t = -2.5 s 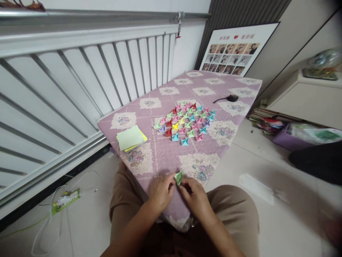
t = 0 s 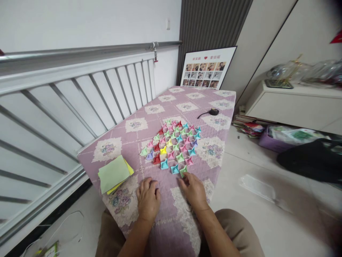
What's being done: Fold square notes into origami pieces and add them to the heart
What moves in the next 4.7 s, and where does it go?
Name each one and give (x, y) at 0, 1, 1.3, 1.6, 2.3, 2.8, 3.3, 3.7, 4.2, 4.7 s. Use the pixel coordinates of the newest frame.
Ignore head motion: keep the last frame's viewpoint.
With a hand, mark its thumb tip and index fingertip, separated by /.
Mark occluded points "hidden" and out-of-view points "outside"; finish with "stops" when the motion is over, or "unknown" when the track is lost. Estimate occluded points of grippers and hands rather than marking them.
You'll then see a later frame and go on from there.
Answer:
left hand: (156, 190)/(157, 183) (156, 190)/(158, 184) (156, 190)/(158, 184) (156, 190)/(158, 184) (156, 191)/(158, 184) (156, 190)/(158, 184) (156, 190)/(158, 184) (153, 191)/(157, 185) (119, 182)/(119, 173) (119, 183)/(120, 176)
right hand: (181, 178)/(182, 175) (182, 177)/(181, 177) (182, 177)/(181, 177) (182, 177)/(181, 176) (182, 177)/(181, 176) (180, 177)/(181, 175) (172, 193)/(173, 195) (169, 197)/(169, 199) (166, 198)/(168, 199) (166, 198)/(168, 199)

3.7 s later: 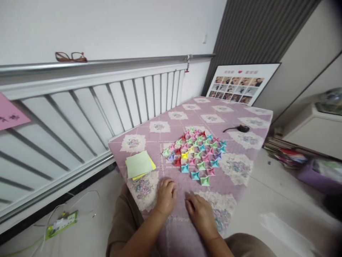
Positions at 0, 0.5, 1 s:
left hand: (173, 190)/(177, 185) (143, 173)/(143, 166) (142, 175)/(144, 169)

